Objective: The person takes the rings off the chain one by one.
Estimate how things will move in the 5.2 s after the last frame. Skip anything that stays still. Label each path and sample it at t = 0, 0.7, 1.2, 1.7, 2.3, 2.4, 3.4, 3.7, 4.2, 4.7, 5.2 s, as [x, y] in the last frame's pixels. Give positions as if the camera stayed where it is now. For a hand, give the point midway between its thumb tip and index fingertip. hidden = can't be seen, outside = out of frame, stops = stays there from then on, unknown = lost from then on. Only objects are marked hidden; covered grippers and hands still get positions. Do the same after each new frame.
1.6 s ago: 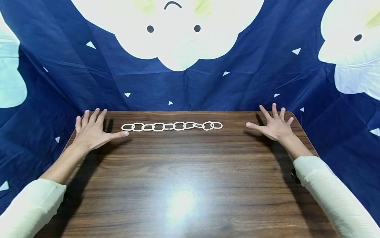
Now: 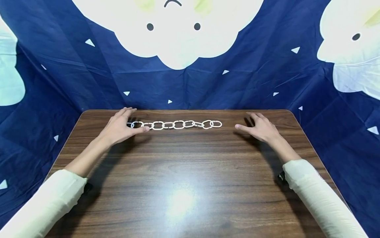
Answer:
left hand: [136, 118] [148, 120] [154, 120] [164, 122] [174, 124] [175, 124] [191, 127] [195, 128] [202, 128] [207, 129] [208, 130]
right hand: [237, 118] [233, 118] [230, 121] [229, 123] [226, 122] [226, 123] [222, 125] [221, 124] [220, 125] [218, 125] [216, 125]

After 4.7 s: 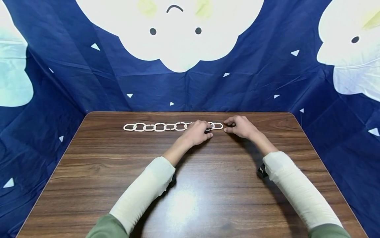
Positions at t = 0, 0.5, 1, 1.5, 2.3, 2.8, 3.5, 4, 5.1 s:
white plastic chain: [167, 126] [168, 127] [167, 127] [167, 127] [167, 127] [167, 127] [166, 127] [180, 129] [177, 130]
white plastic ring: [217, 126] [217, 125] [217, 126] [214, 125] [211, 119] [210, 115] [209, 108] [206, 105] [204, 105]
white plastic ring: [211, 125] [211, 128] [212, 129] [209, 129] [207, 124] [206, 123] [206, 116] [204, 114] [202, 114]
left hand: [208, 131] [209, 132] [208, 133] [207, 130] [204, 121] [203, 117] [201, 109] [199, 106] [194, 107]
right hand: [219, 126] [218, 126] [212, 127] [210, 127] [208, 121] [207, 116] [206, 110] [204, 106] [201, 103]

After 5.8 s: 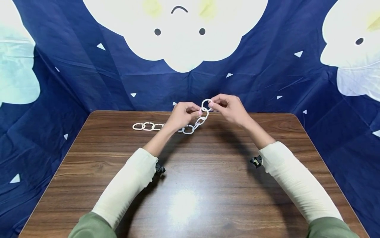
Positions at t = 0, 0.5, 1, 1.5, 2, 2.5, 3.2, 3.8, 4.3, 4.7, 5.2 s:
white plastic ring: [207, 105] [208, 107] [209, 109] [211, 110] [214, 112] [216, 112] [224, 114] [237, 121] [248, 126] [249, 125] [252, 124]
right hand: [204, 104] [206, 106] [207, 110] [209, 112] [211, 114] [214, 115] [223, 116] [235, 118] [246, 123] [247, 123] [250, 122]

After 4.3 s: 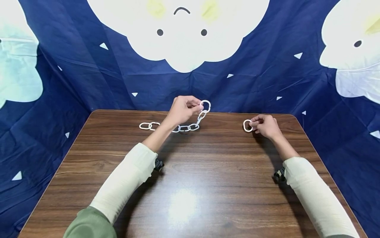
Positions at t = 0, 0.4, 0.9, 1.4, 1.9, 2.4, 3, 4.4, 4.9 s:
right hand: [246, 123] [247, 123] [250, 123] [250, 123] [250, 122] [245, 117] [231, 113] [204, 107] [205, 107]

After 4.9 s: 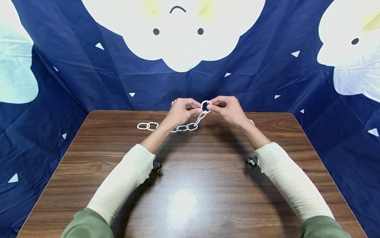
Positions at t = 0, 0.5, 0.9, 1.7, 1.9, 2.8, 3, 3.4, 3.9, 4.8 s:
white plastic ring: [206, 106] [205, 106] [207, 105] [206, 107] [205, 108] [204, 108] [204, 109] [206, 110] [217, 112] [240, 123]
left hand: [197, 109] [196, 115] [195, 117] [196, 112] [195, 112] [194, 112] [194, 112] [195, 112] [192, 107] [194, 106]
right hand: [203, 106] [203, 105] [204, 105] [202, 107] [201, 108] [201, 107] [201, 107] [203, 107] [214, 109] [235, 120]

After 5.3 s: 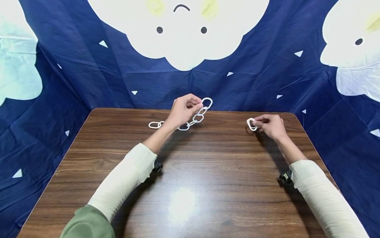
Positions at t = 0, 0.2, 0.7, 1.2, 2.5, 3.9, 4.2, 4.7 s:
white plastic ring: [253, 124] [257, 125] [263, 124] [261, 123] stops
right hand: [249, 122] [254, 122] [259, 122] [258, 121] [252, 113] [214, 105] [207, 107] [205, 105]

